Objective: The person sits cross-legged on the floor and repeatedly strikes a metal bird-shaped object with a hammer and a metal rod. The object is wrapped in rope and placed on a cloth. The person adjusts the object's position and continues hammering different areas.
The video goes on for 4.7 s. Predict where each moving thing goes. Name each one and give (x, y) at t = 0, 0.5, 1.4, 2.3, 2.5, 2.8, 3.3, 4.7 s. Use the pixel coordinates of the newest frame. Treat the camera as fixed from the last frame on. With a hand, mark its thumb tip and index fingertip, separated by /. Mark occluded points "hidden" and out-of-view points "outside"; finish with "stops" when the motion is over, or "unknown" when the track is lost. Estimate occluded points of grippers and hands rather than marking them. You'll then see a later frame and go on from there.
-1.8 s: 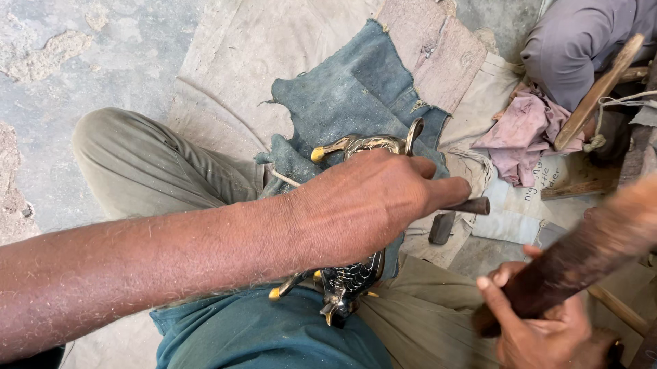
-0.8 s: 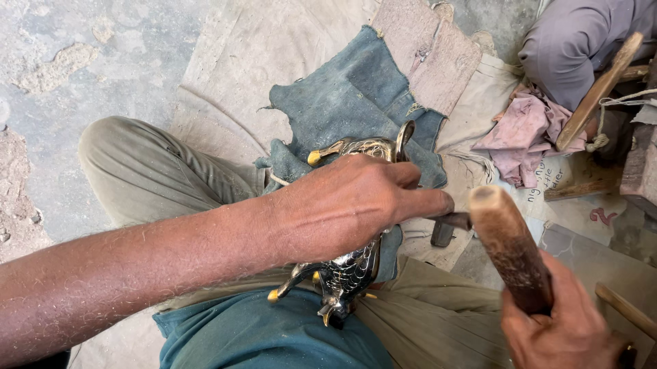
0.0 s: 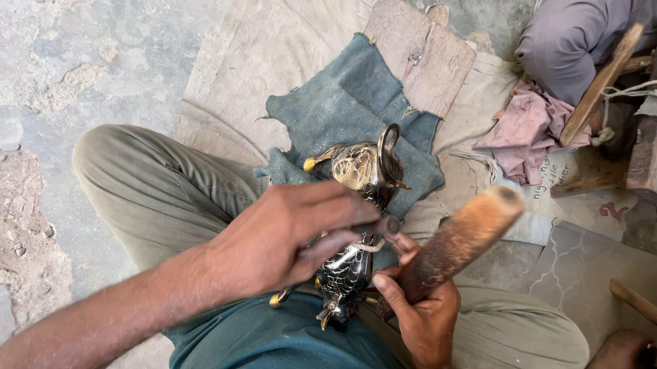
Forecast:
engraved brass animal figurine: (354, 236) (354, 236) (354, 236) (354, 236) (354, 236) (354, 236) (350, 228) (366, 225)
wooden mallet stick: (452, 251) (560, 328) (507, 305) (467, 291) (421, 284) (352, 298) stops
metal chisel rod: (382, 225) (441, 243) (443, 247) (442, 226) (330, 155) hidden hidden hidden
white rope loop: (364, 246) (364, 246) (364, 246) (364, 246) (364, 246) (347, 231) (372, 161) (352, 244)
left hand: (358, 245)/(375, 217) (410, 220)/(460, 225) (417, 224)/(465, 230) (423, 223)/(472, 226) (330, 182)/(343, 134) (299, 238)/(315, 215) (363, 168)/(357, 149) (345, 277)/(339, 206)
right hand: (383, 280)/(403, 261) (466, 325)/(515, 288) (480, 326)/(498, 326) (431, 309)/(452, 288) (414, 278)/(427, 243) (423, 260)/(427, 248) (327, 275)/(351, 226) (450, 193)/(390, 184)

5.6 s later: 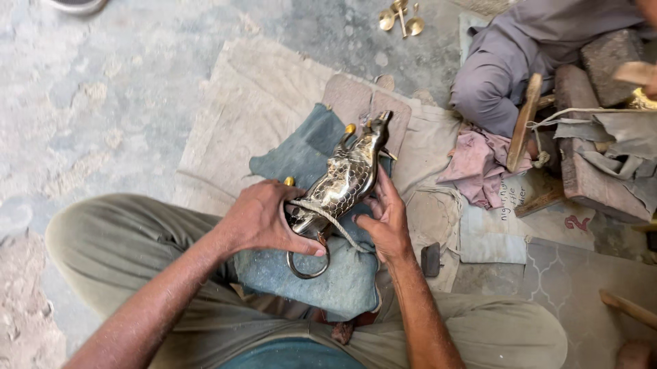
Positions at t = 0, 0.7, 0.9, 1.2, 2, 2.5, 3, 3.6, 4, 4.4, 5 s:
engraved brass animal figurine: (341, 190) (347, 216) (346, 217) (342, 230) (351, 209) stops
wooden mallet stick: (344, 330) hidden hidden hidden (334, 342) (404, 303) (479, 253) (459, 179) (464, 191) (442, 248) (502, 225)
metal chisel rod: hidden hidden hidden (309, 207) (279, 221) (327, 236) (359, 232) (360, 234) (366, 234) (374, 244) (365, 233)
white rope loop: (328, 217) (328, 217) (323, 245) (342, 217) (369, 240) stops
left hand: (319, 256)/(305, 203) (327, 293)/(318, 265) (314, 288)/(303, 234) (340, 223)/(324, 212) (286, 231)/(296, 214) (323, 261)/(326, 247) (350, 261)/(368, 217) (348, 270)/(360, 234) (352, 267)/(370, 226) (351, 268)/(377, 230) (349, 262)/(369, 220)
right hand: (357, 219)/(374, 163) (379, 228)/(377, 179) (372, 230)/(374, 179) (372, 238)/(373, 192) (339, 272)/(346, 246) (383, 303)/(385, 283) (420, 297)/(436, 270) (436, 252)/(428, 215) (445, 254)/(445, 215) (455, 281)/(453, 247) (470, 280)/(475, 250)

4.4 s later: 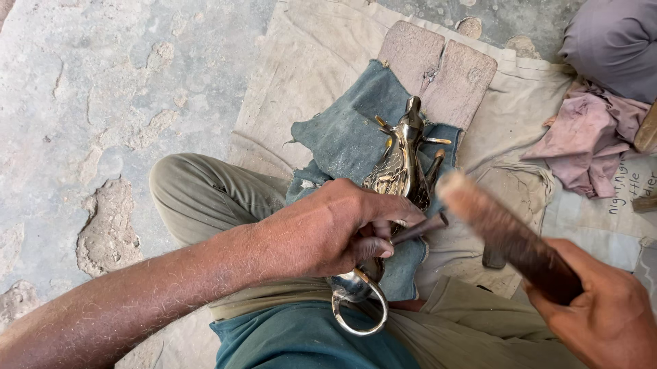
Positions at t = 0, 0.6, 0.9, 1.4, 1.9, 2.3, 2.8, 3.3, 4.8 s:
wooden mallet stick: (510, 239) (605, 222) (644, 190) (547, 198) (559, 150) (549, 160) (607, 127) (520, 181) (501, 178)
metal chisel rod: (419, 229) (409, 216) (408, 201) (425, 210) (424, 209) (424, 209) (415, 202) (411, 203) (401, 222)
left hand: (389, 251)/(425, 214) (387, 245)/(416, 203) (394, 236)/(407, 196) (405, 246)/(426, 203) (405, 246)/(425, 202) (406, 244)/(424, 195) (403, 241)/(419, 194) (401, 240)/(413, 196) (399, 253)/(396, 208)
right hand: (521, 279)/(525, 239) (542, 280)/(556, 247) (568, 265)/(592, 226) (576, 251)/(568, 203) (562, 234)/(563, 193) (564, 239)/(567, 198) (585, 247)/(576, 202) (566, 235)/(558, 183) (566, 222)/(540, 167)

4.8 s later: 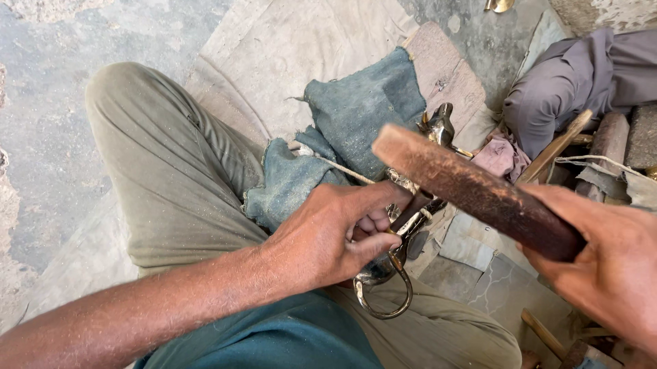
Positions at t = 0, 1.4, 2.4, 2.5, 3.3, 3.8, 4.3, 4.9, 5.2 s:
wooden mallet stick: (479, 193) (592, 157) (458, 223) (452, 236) (444, 249) (432, 271) (404, 264) (425, 272) (584, 226)
metal chisel rod: (408, 213) (410, 228) (399, 234) hidden hidden hidden hidden hidden (418, 256)
left hand: (397, 242)/(407, 200) (389, 258)/(414, 214) (377, 259)/(396, 229) (377, 261)/(384, 242) (359, 265)/(371, 251) (356, 267)/(368, 253) (346, 264)/(357, 254) (330, 261)/(345, 238) (390, 272)/(410, 249)
right hand: (518, 238)/(515, 192) (536, 262)/(543, 213) (516, 279)/(528, 224) (513, 288)/(517, 227) (519, 308)/(518, 242) (543, 327)/(526, 252) (519, 325)/(504, 242) (513, 310)/(486, 247) (503, 273)/(532, 251)

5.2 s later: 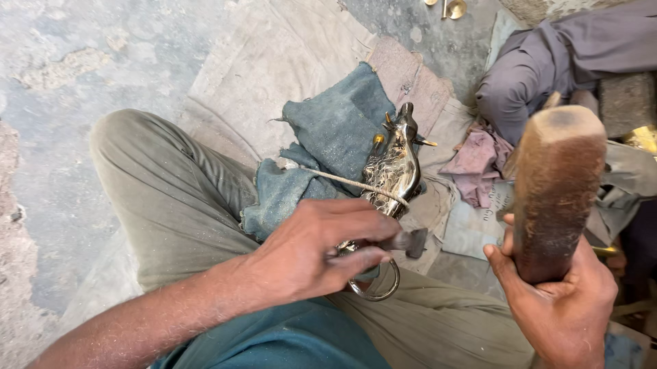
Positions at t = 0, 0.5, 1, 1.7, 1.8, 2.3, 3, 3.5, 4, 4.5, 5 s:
wooden mallet stick: (554, 195) (563, 217) (465, 222) (570, 177) (566, 192) (454, 260) (571, 201) (490, 226) (523, 246) (443, 265) (582, 149)
metal chisel rod: (402, 242) (405, 232) (406, 230) (376, 219) (380, 223) (410, 254) (369, 220) (367, 225) (373, 232) (355, 214) (339, 199)
left hand: (380, 261)/(394, 237) (374, 257)/(404, 223) (375, 254)/(397, 223) (368, 246)/(376, 210) (370, 247)/(381, 216) (370, 257)/(402, 237) (360, 249)/(366, 214) (360, 251)/(366, 223) (362, 256)/(377, 229) (347, 265)/(366, 249) (355, 229)/(342, 209)
right hand: (492, 251)/(513, 226) (495, 256)/(512, 236) (471, 264)/(483, 239) (495, 236)/(519, 201) (497, 251)/(518, 219) (474, 284)/(485, 269) (489, 262)/(510, 209) (508, 274)/(508, 233) (497, 283)/(521, 249) (502, 276)/(504, 233) (509, 217)/(529, 185)

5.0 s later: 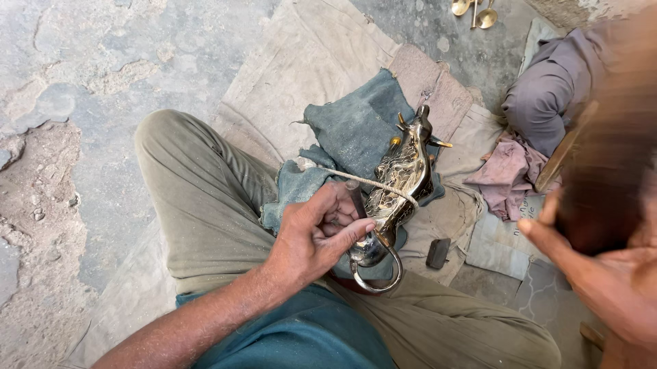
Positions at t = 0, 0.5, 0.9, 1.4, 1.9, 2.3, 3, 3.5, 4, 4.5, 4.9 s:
wooden mallet stick: (614, 154) (465, 209) (501, 169) (480, 218) (615, 191) (591, 298) (465, 246) (500, 230) (531, 236) (441, 245) (435, 237)
metal chisel rod: (355, 198) (369, 212) (366, 213) (367, 223) (357, 224) (371, 225) (374, 226) (356, 226) (363, 232) (354, 234) (354, 248)
left hand: (370, 228)/(358, 208) (374, 235)/(371, 200) (368, 241)/(369, 203) (364, 247)/(369, 218) (365, 246)/(362, 220) (374, 249)/(376, 219) (378, 245)/(384, 220) (361, 248)/(362, 215) (362, 249)/(365, 226) (353, 255)/(366, 238) (358, 251)/(370, 235)
right hand: (533, 225)/(555, 191) (534, 245)/(506, 180) (521, 234)/(538, 181) (524, 260)/(529, 199) (496, 278)/(519, 249) (499, 289)/(531, 241) (517, 282)/(527, 232) (525, 279)/(554, 228) (517, 306)/(517, 238) (508, 289)/(516, 254) (488, 281)/(499, 253)

